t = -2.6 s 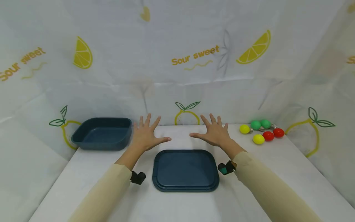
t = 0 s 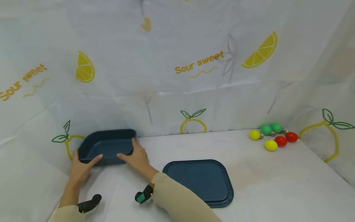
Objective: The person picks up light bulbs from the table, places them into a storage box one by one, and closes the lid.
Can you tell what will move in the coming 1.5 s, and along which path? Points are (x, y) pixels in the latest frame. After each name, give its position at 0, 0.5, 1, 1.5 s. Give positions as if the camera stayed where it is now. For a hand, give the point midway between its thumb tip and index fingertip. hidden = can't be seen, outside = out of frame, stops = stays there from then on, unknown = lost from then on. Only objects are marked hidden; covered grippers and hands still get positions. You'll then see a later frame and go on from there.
dark blue storage box: (108, 146) (116, 147) (126, 147) (143, 145)
left hand: (91, 153) (101, 154) (112, 154) (129, 150)
right hand: (129, 146) (138, 146) (150, 145) (166, 144)

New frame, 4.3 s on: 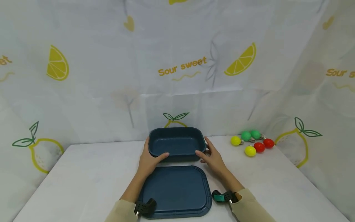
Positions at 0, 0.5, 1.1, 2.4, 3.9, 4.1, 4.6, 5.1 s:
yellow light bulb: (250, 151) (250, 151) (250, 151) (247, 150) (215, 124) (206, 118) (200, 123) (198, 130)
right hand: (205, 144) (231, 137) (248, 137) (250, 147) (218, 123) (210, 118) (203, 122) (200, 129)

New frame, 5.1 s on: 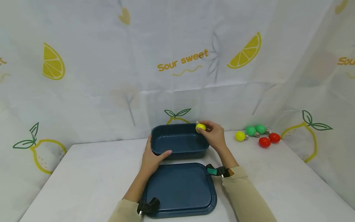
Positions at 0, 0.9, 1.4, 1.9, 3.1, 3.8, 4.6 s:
yellow light bulb: (201, 127) (196, 133) (195, 135) (195, 135) (194, 137) (188, 139) (174, 137)
right hand: (203, 126) (197, 133) (196, 136) (198, 137) (198, 138) (195, 137) (185, 135)

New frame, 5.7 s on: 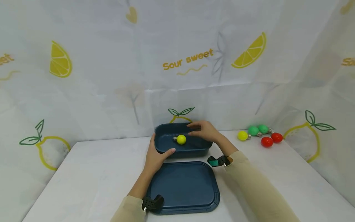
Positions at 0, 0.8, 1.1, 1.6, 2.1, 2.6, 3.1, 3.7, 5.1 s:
yellow light bulb: (243, 136) (243, 136) (243, 136) (243, 136) (243, 136) (243, 136) (241, 137) (237, 138) (224, 130)
right hand: (192, 131) (219, 127) (224, 126) (235, 125) (241, 129) (242, 132) (240, 134) (236, 136) (223, 129)

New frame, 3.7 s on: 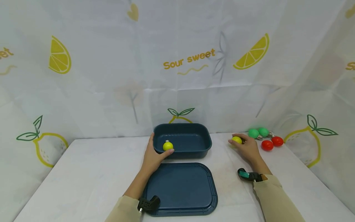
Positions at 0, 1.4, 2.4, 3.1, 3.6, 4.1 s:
yellow light bulb: (237, 141) (225, 132) (197, 117) (187, 127) (187, 130) (185, 136)
right hand: (236, 138) (223, 131) (196, 117) (186, 127) (186, 131) (184, 136)

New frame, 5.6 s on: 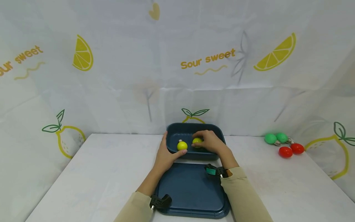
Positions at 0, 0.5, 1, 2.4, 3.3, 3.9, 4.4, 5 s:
right hand: (196, 141) (207, 131) (229, 137) (282, 144) (284, 149) (282, 153) (277, 155) (277, 152)

